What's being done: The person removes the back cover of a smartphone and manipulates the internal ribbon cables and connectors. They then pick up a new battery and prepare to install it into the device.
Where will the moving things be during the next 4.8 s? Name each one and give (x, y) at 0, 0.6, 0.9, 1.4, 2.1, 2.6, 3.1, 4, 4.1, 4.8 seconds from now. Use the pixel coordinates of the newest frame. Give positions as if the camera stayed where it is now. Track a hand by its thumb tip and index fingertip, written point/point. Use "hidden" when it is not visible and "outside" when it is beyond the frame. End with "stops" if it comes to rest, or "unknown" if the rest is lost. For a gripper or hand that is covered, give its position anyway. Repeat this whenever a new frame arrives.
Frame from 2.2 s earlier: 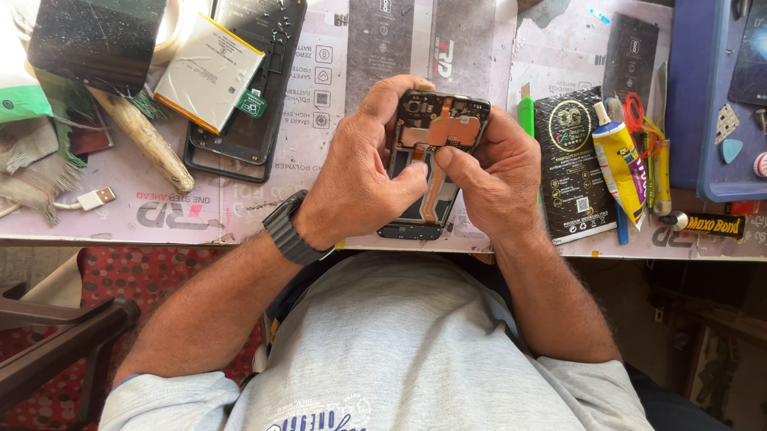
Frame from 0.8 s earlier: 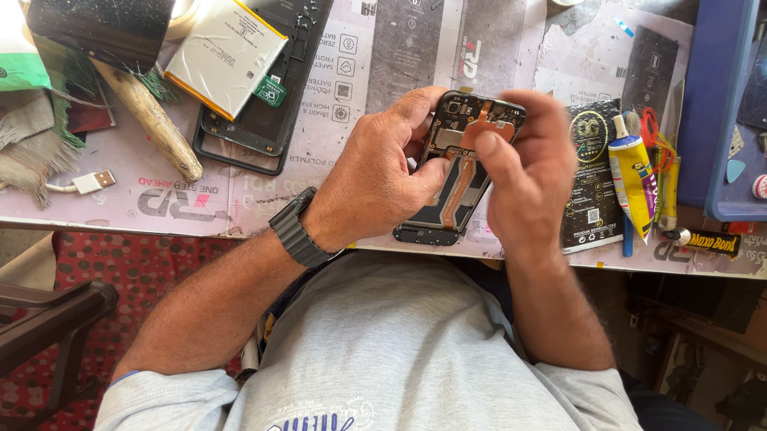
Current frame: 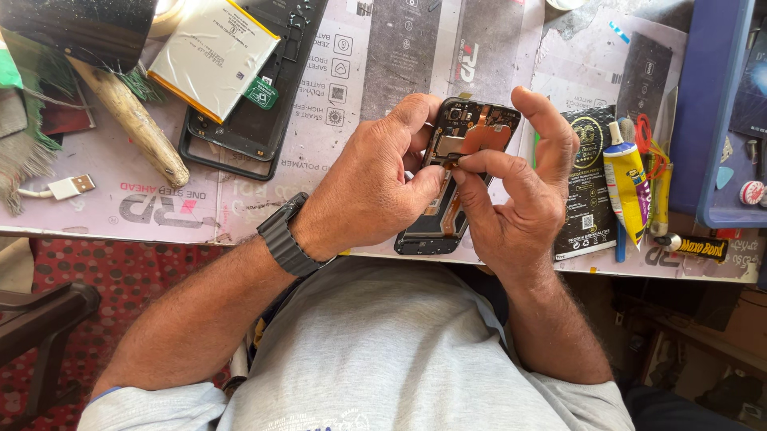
left hand: (441, 169)/(453, 110) (443, 155)/(448, 123) (440, 154)/(445, 125) (442, 153)/(447, 126) (448, 158)/(450, 127) (436, 166)/(448, 129) (435, 171)/(448, 126) (435, 161)/(441, 133) (438, 160)/(441, 132) (443, 155)/(445, 128)
right hand: (449, 172)/(466, 160) (443, 169)/(457, 162) (444, 167)/(467, 160) (449, 164)/(485, 153) (460, 163)/(486, 157) (462, 160)/(488, 153) (460, 169)/(471, 154) (447, 177)/(454, 164) (445, 177)/(453, 164) (467, 187)/(498, 175)

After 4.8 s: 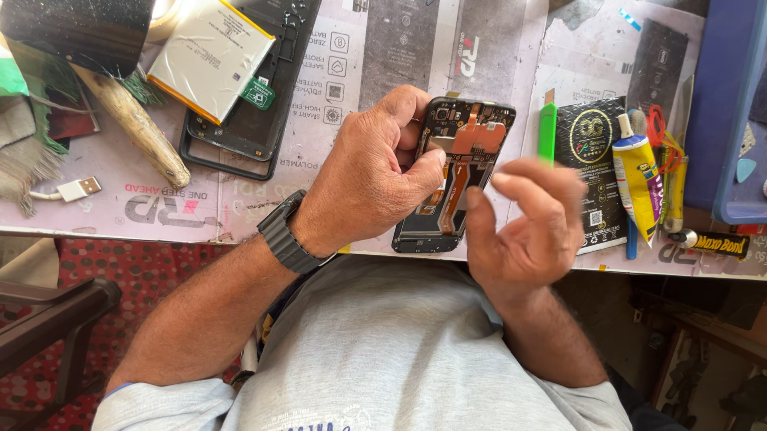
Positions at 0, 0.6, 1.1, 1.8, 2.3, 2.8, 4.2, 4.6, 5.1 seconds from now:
opened smartphone with exposed circuit board: (451, 176) (460, 172) (459, 173) (458, 173) (456, 172) (456, 172) (466, 178) stops
left hand: (439, 153)/(441, 125) (444, 152)/(445, 123) (441, 152)/(444, 122) (436, 159)/(442, 123) (442, 155)/(441, 125) (441, 157)/(442, 126) (442, 170)/(451, 129) (447, 169)/(451, 132) (449, 169)/(452, 132)
right hand: (465, 186)/(497, 174) (463, 176)/(498, 165) (466, 163)/(525, 120) (457, 154)/(515, 107) (455, 156)/(514, 106) (456, 153)/(513, 100) (465, 168)/(529, 103) (464, 170)/(527, 106) (468, 166)/(522, 107)

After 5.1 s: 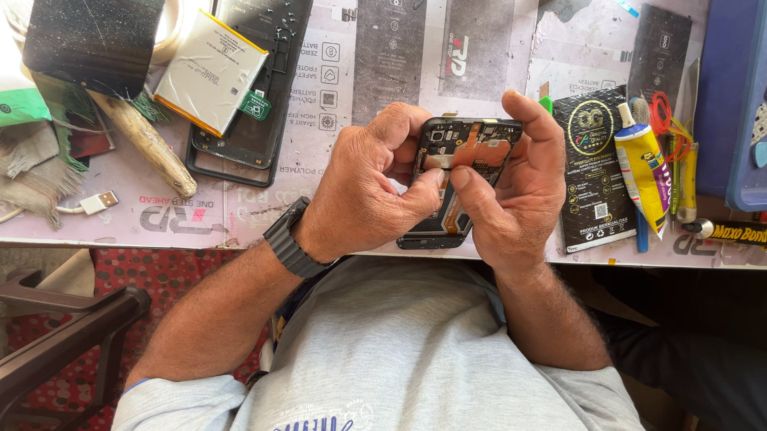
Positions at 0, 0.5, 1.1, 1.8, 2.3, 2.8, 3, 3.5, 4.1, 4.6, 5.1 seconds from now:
opened smartphone with exposed circuit board: (455, 181) (454, 181) (451, 181) (452, 181) (453, 180) (453, 181) (453, 182) (453, 182) (451, 182) (449, 175) (446, 164)
left hand: (437, 173)/(439, 136) (438, 171)/(437, 136) (437, 169)/(437, 138) (437, 171)/(438, 137) (439, 168)/(440, 135) (434, 171)/(438, 137) (435, 173)/(439, 134) (433, 170)/(439, 136) (430, 174)/(436, 136) (428, 161)/(430, 127) (425, 151)/(419, 119)
right hand: (458, 169)/(512, 107) (454, 169)/(510, 110) (449, 169)/(510, 102) (449, 166)/(516, 103) (456, 166)/(510, 103) (454, 167)/(507, 104) (455, 167)/(509, 105) (455, 171)/(505, 107) (450, 176)/(504, 109) (453, 187)/(525, 143) (432, 180)/(448, 165)

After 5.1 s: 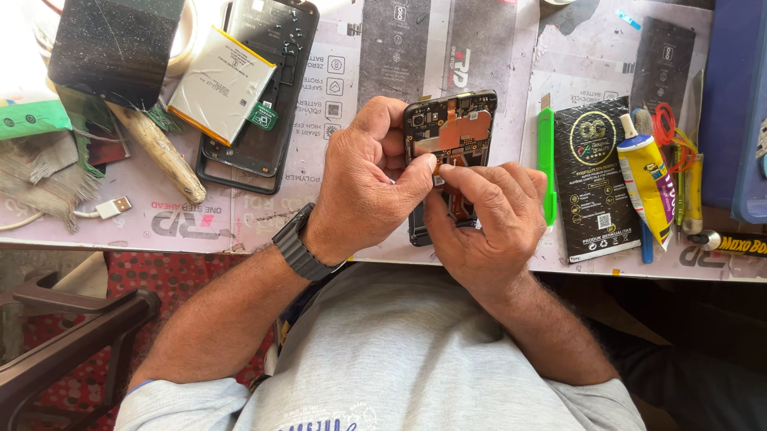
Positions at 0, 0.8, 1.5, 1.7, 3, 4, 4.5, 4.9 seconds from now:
right hand: (434, 186)/(448, 171) (433, 188)/(441, 179) (461, 163)/(515, 124) (449, 163)/(500, 105) (449, 160)/(494, 93) (448, 160)/(499, 92) (452, 158)/(501, 93) (451, 158)/(492, 96)

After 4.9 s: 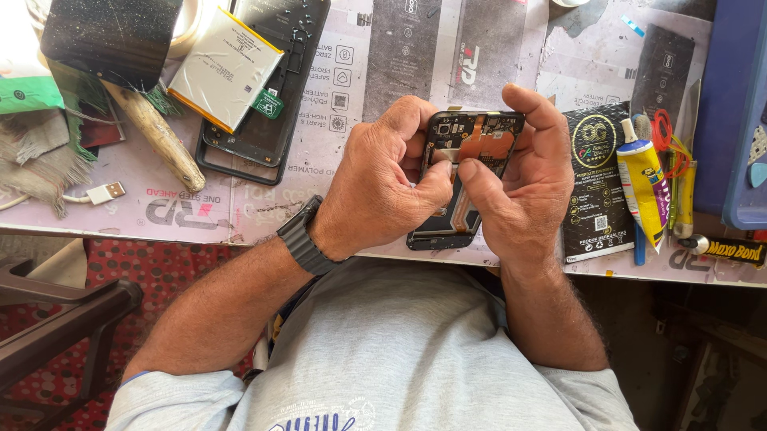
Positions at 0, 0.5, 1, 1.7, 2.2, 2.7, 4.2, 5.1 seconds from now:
left hand: (446, 164)/(447, 131) (448, 167)/(447, 133) (449, 166)/(447, 135) (429, 160)/(447, 129) (448, 163)/(449, 117) (450, 163)/(450, 117) (442, 163)/(458, 115) (445, 164)/(463, 117)
right hand: (466, 158)/(512, 99) (461, 160)/(513, 96) (459, 160)/(516, 98) (465, 163)/(511, 98) (468, 166)/(507, 100) (465, 163)/(503, 103) (464, 163)/(502, 107) (462, 163)/(499, 111)

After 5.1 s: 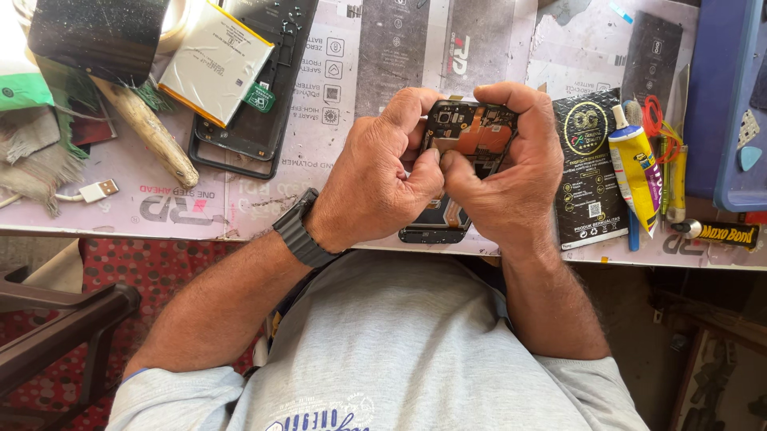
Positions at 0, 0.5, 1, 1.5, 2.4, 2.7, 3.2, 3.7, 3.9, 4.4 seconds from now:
opened smartphone with exposed circuit board: (454, 172) (451, 174) (451, 160) (459, 157) stops
left hand: (433, 154)/(448, 106) (437, 155)/(439, 114) (429, 142)/(440, 98) (429, 172)/(451, 87) (439, 160)/(451, 96) (433, 154)/(449, 96) stops
right hand: (451, 153)/(485, 100) (451, 158)/(480, 91) (424, 189)/(532, 70) (432, 173)/(534, 61) (441, 161)/(497, 71) (443, 159)/(493, 77) (446, 155)/(485, 85) (447, 156)/(477, 101) stops

